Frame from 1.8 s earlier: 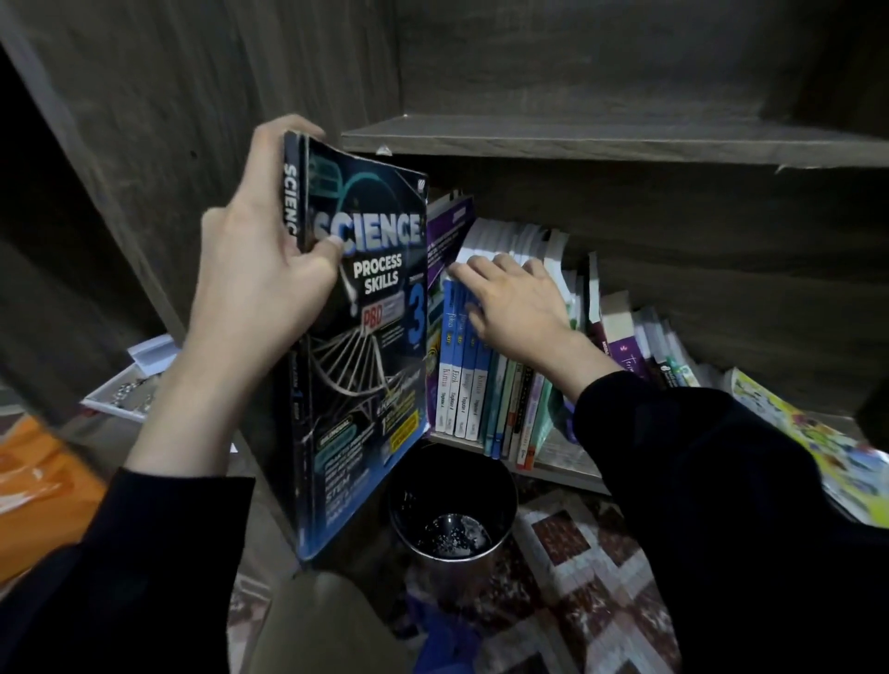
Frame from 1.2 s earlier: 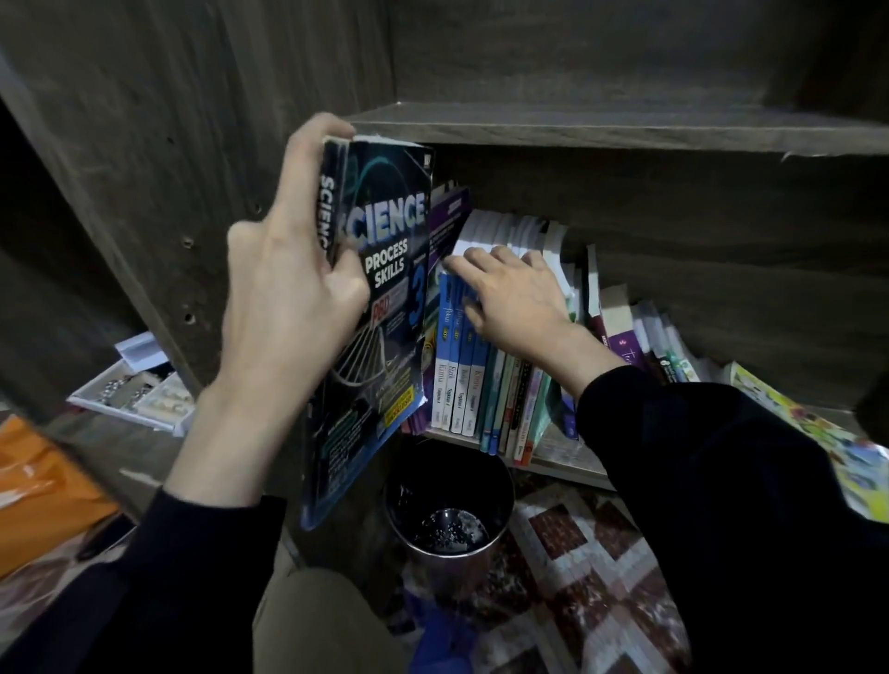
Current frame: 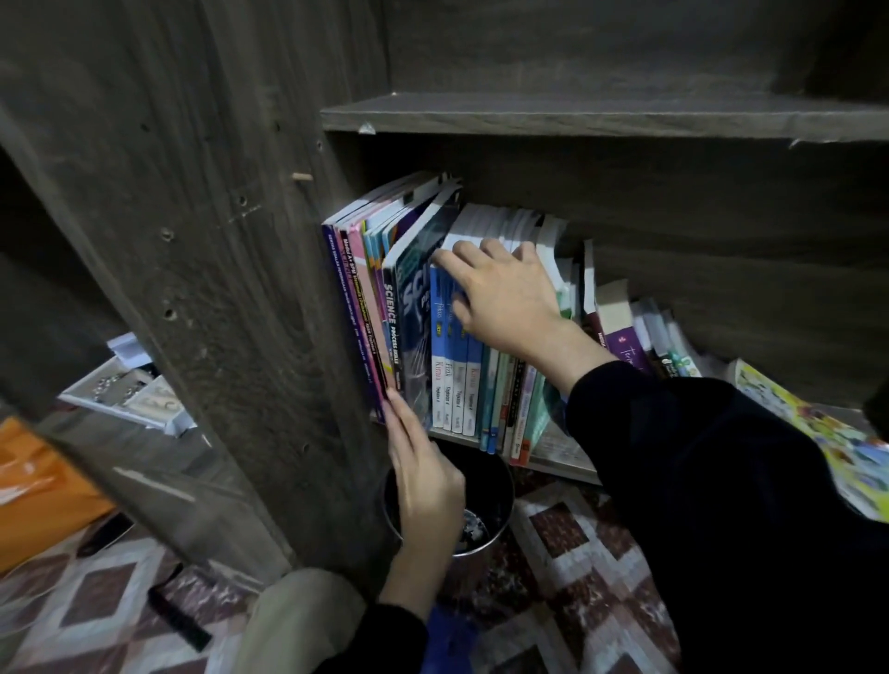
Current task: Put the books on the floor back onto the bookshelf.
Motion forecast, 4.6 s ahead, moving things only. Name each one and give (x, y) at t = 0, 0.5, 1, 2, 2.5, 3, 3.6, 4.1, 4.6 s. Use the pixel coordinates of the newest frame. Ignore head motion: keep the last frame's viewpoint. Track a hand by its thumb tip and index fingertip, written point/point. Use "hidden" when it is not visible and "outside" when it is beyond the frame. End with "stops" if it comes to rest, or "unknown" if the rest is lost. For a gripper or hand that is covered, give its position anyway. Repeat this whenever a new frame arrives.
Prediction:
dark Science Process Skills book: (411, 306) (407, 304) (409, 288) stops
white and green Ekonomi Malaysia book: (507, 400) (507, 400) (507, 400) (507, 400) (507, 400) (492, 351) (496, 332) (486, 409) (542, 498)
bunch of small colourful paperbacks: hidden hidden hidden (593, 397) (593, 397) (593, 397) (593, 397) (593, 397) (593, 363)
left hand: (428, 447)/(389, 388) (459, 417)/(411, 368) (465, 421)/(417, 368) (489, 383)/(455, 375) (481, 308)/(466, 258) (479, 309)/(486, 261) (494, 312)/(484, 269) (476, 360)/(468, 301) (533, 358)/(543, 272)
right hand: (454, 291)/(440, 241) (444, 283)/(427, 234) (525, 280)/(524, 242) (502, 378)/(532, 356) (497, 308)/(497, 268) (505, 310)/(500, 271) (527, 321)/(504, 271) (550, 320)/(509, 246) (530, 329)/(522, 297)

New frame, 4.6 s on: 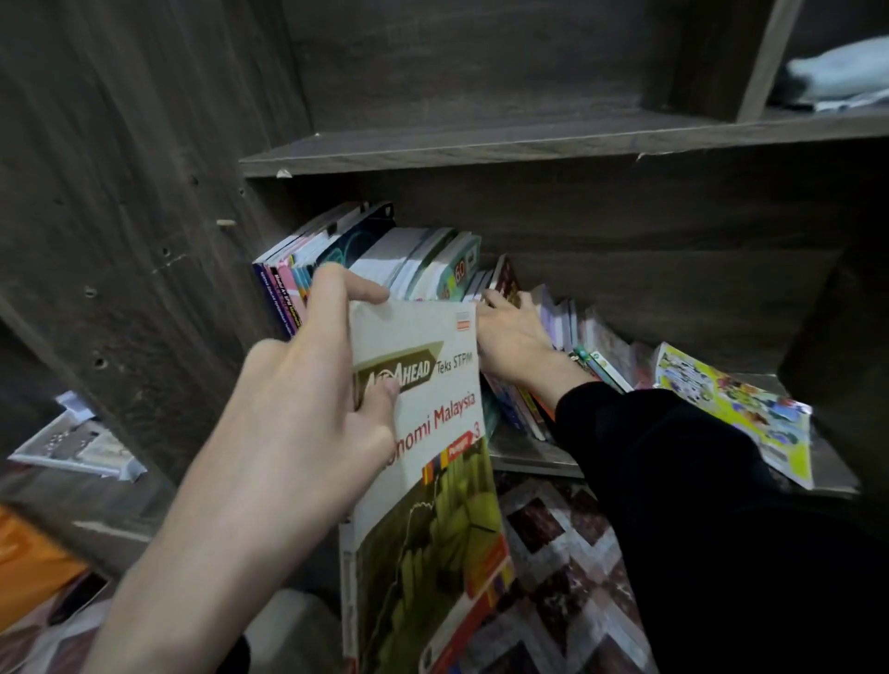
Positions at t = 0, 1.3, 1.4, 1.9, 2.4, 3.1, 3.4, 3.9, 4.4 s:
white and green Ekonomi Malaysia book: (421, 479) (442, 389) (453, 387) (484, 354) (466, 366) (464, 362) (443, 338) stops
bunch of small colourful paperbacks: (507, 361) (514, 356) (520, 358) (526, 356) (508, 359) (502, 366) (494, 352) (488, 348) (488, 348)
left hand: (409, 364)/(395, 294) (413, 286)/(396, 229) (413, 276)/(404, 224) (466, 310)/(459, 272) (509, 480)/(459, 437) (482, 470)/(475, 469) (450, 445)/(452, 444) (466, 413)/(402, 371) (452, 390)/(383, 342)
right hand: (461, 337)/(452, 309) (502, 314)/(496, 305) (509, 310)/(499, 303) (514, 310)/(504, 301) (487, 318)/(475, 307) (478, 319)/(468, 310) (482, 335)/(471, 305) (470, 428)/(482, 367) (463, 408)/(465, 350)

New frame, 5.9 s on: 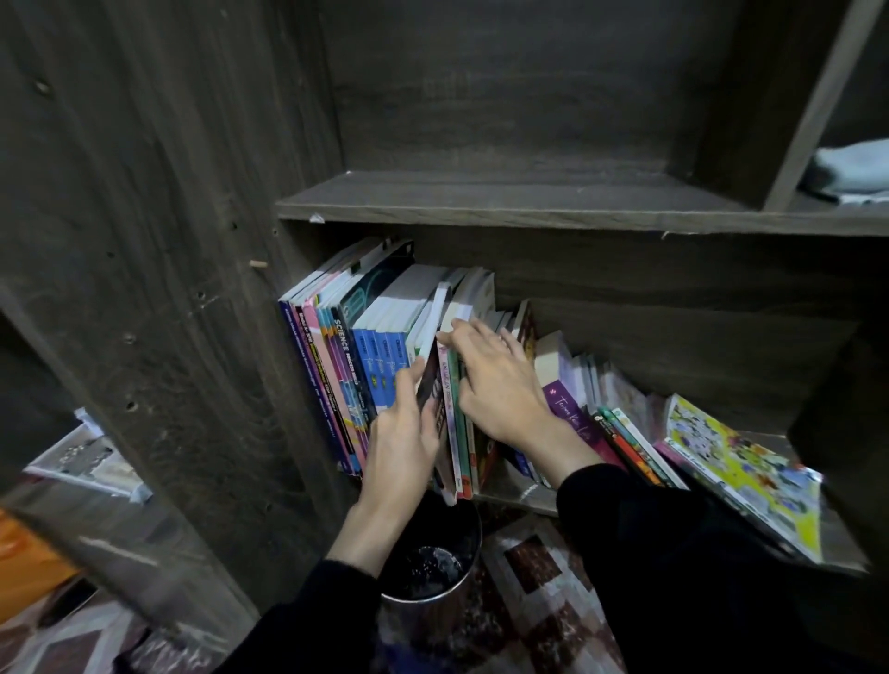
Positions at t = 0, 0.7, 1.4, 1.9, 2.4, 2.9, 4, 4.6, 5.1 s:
dark Hot Tips book: (436, 396) (430, 462) (448, 477) (481, 406) (489, 402) (476, 412) (470, 401) (472, 396) (462, 396)
bunch of small colourful paperbacks: (507, 333) (509, 394) (507, 399) (531, 402) (520, 397) (501, 402) stops
left hand: (435, 400)/(423, 360) (423, 417)/(406, 345) (442, 401)/(447, 321) (469, 333)/(465, 280) (494, 404)/(461, 356) (462, 443)/(417, 400) (451, 463)/(402, 374) (435, 452)/(385, 357) (462, 386)/(421, 310)
right hand: (467, 371)/(437, 329) (477, 374)/(467, 338) (487, 377)/(486, 363) (516, 372)/(516, 361) (498, 380)/(490, 363) (484, 520)/(484, 457) (448, 484)/(478, 411) (432, 477)/(483, 404) (465, 370)/(466, 315)

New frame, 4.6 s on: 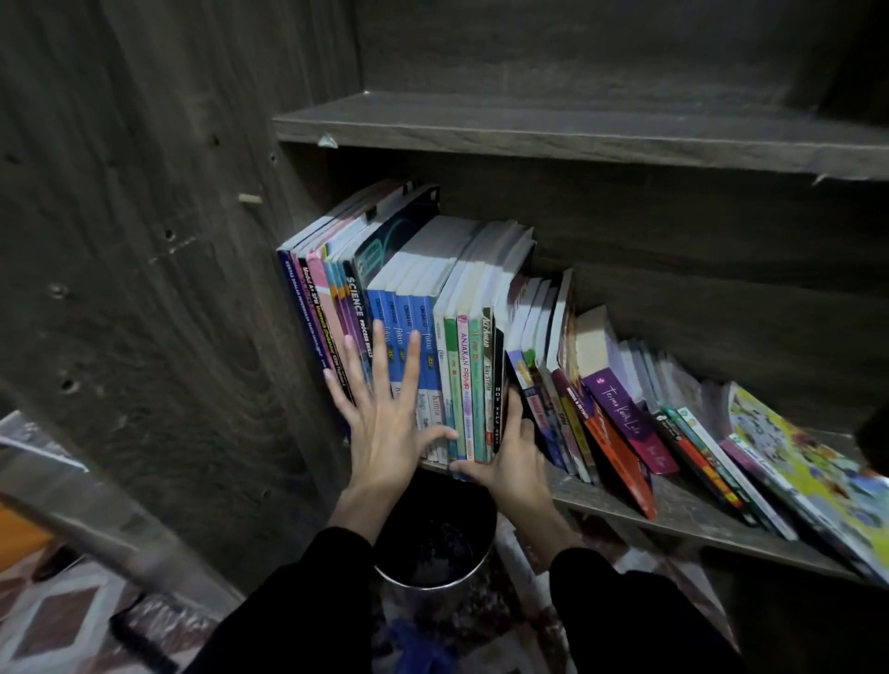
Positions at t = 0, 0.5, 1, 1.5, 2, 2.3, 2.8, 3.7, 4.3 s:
orange Superb Matematik book: (600, 424) (600, 424) (600, 424) (600, 424) (600, 424) (600, 424) (589, 372) (585, 361) (585, 361)
thick purple book: (624, 410) (624, 410) (624, 410) (624, 410) (624, 410) (624, 410) (624, 410) (608, 388) (612, 333)
bunch of thin books with yellow front cover: (771, 466) (771, 466) (771, 466) (771, 466) (771, 466) (771, 466) (771, 466) (760, 455) (687, 401)
left hand: (458, 439)/(405, 326) (501, 368)/(457, 271) (495, 385)/(477, 289) (492, 390)/(474, 296) (494, 383)/(476, 298) (544, 424)/(520, 359) (571, 409)/(515, 373) (682, 419)/(568, 397) (680, 363)/(579, 333)
right hand: (451, 465)/(512, 385) (505, 348)/(510, 281) (487, 369)/(494, 276) (510, 469)/(508, 441) (506, 456)/(511, 430) (575, 464)/(594, 452) (596, 465)/(594, 404) (812, 442)/(850, 434) (697, 400)/(687, 415)

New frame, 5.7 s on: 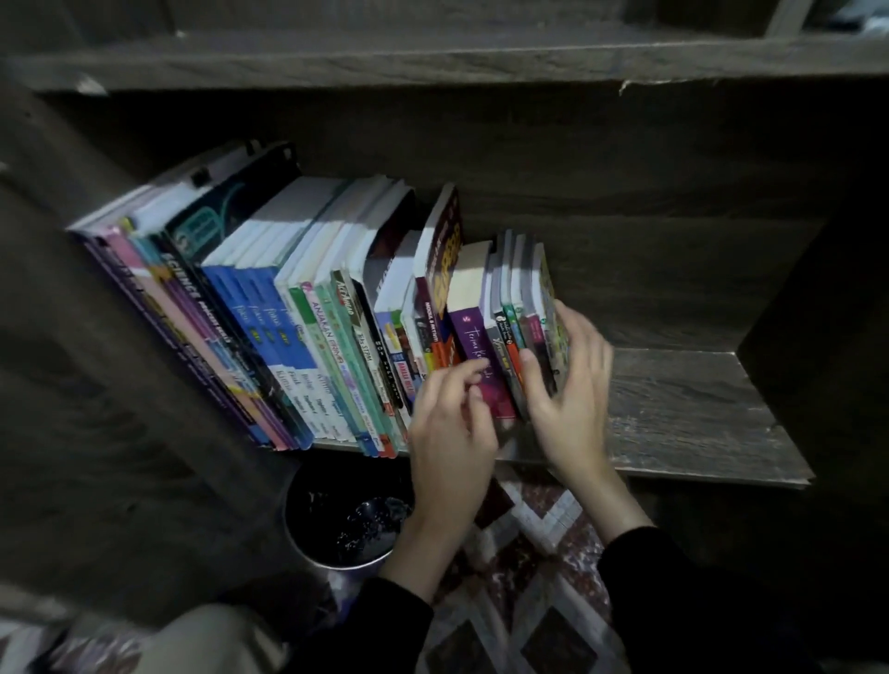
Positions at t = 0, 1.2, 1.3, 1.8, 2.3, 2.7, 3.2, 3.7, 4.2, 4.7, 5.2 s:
dark Hot Tips book: (382, 341) (382, 341) (382, 341) (382, 341) (382, 341) (382, 341) (382, 341) (382, 341) (382, 341) (364, 282) (348, 345)
orange Superb Matematik book: (440, 299) (423, 398) (397, 428) (251, 510) (320, 428) (379, 295) (401, 323) (398, 313) (391, 310) (391, 331) (391, 331)
thick purple book: (475, 341) (434, 308) stops
bunch of thin books with yellow front cover: (528, 320) (514, 372) stops
bunch of small colourful paperbacks: (404, 333) (404, 333) (405, 336) (407, 349) (444, 350) (443, 349) (439, 349) (429, 346) stops
left hand: (469, 380)/(484, 354) (408, 364)/(380, 286) (381, 379)/(346, 294) (225, 400)/(149, 299) (287, 303)/(256, 192) (357, 227)/(343, 138) (406, 324)/(367, 247) (449, 417)/(401, 382) (419, 381)/(376, 328) (362, 327)/(343, 243) (376, 365)/(338, 324)
right hand: (529, 348)/(558, 300) (467, 357)/(446, 280) (463, 353)/(442, 281) (382, 335)/(377, 283) (431, 337)/(429, 299) (433, 338)/(434, 300) (422, 331)/(417, 293) (421, 329)/(415, 292) (422, 332)/(408, 274) (419, 329)/(406, 243) (421, 329)/(410, 248)

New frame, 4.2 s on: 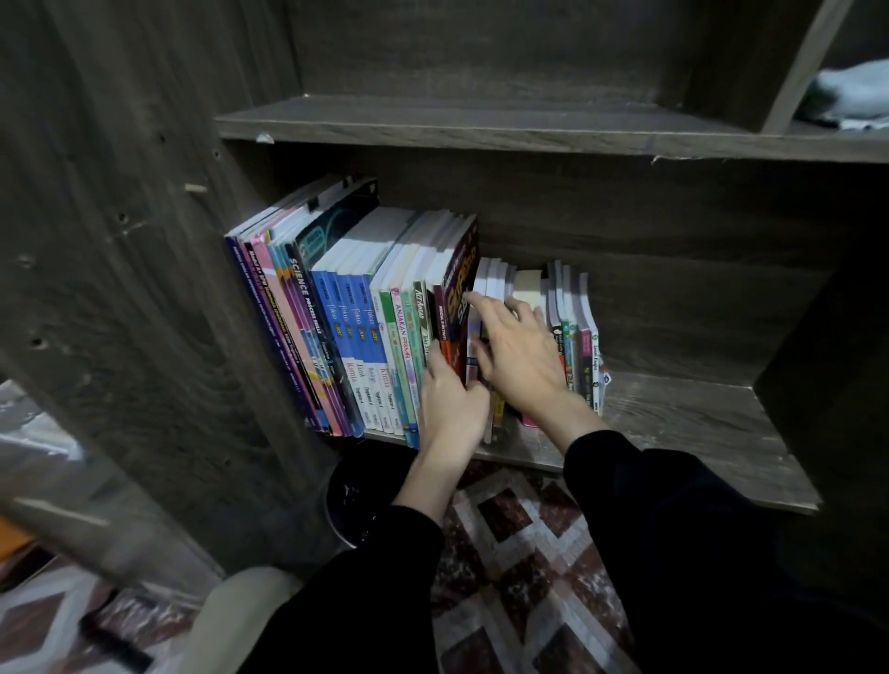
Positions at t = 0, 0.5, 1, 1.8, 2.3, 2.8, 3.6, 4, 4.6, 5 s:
dark Hot Tips book: (433, 320) (432, 291) (418, 341) (423, 431) (466, 379) (465, 298) (462, 336) (452, 346) stops
bunch of small colourful paperbacks: (488, 341) (488, 341) (488, 341) (489, 354) (519, 348) (509, 351) (489, 352) stops
left hand: (471, 377)/(437, 332) (432, 328)/(422, 260) (444, 356)/(417, 322) (412, 379)/(404, 309) (446, 290)/(457, 216) (445, 225)/(457, 151) (463, 345)/(447, 286) (460, 378)/(436, 381) (447, 421)/(453, 433) (467, 438)/(469, 423)
right hand: (476, 337)/(468, 290) (474, 334)/(472, 263) (475, 335)/(474, 268) (479, 340)/(474, 298) (506, 348)/(506, 311) (502, 348)/(502, 309) (480, 342)/(470, 302) (468, 335)/(460, 299) stops

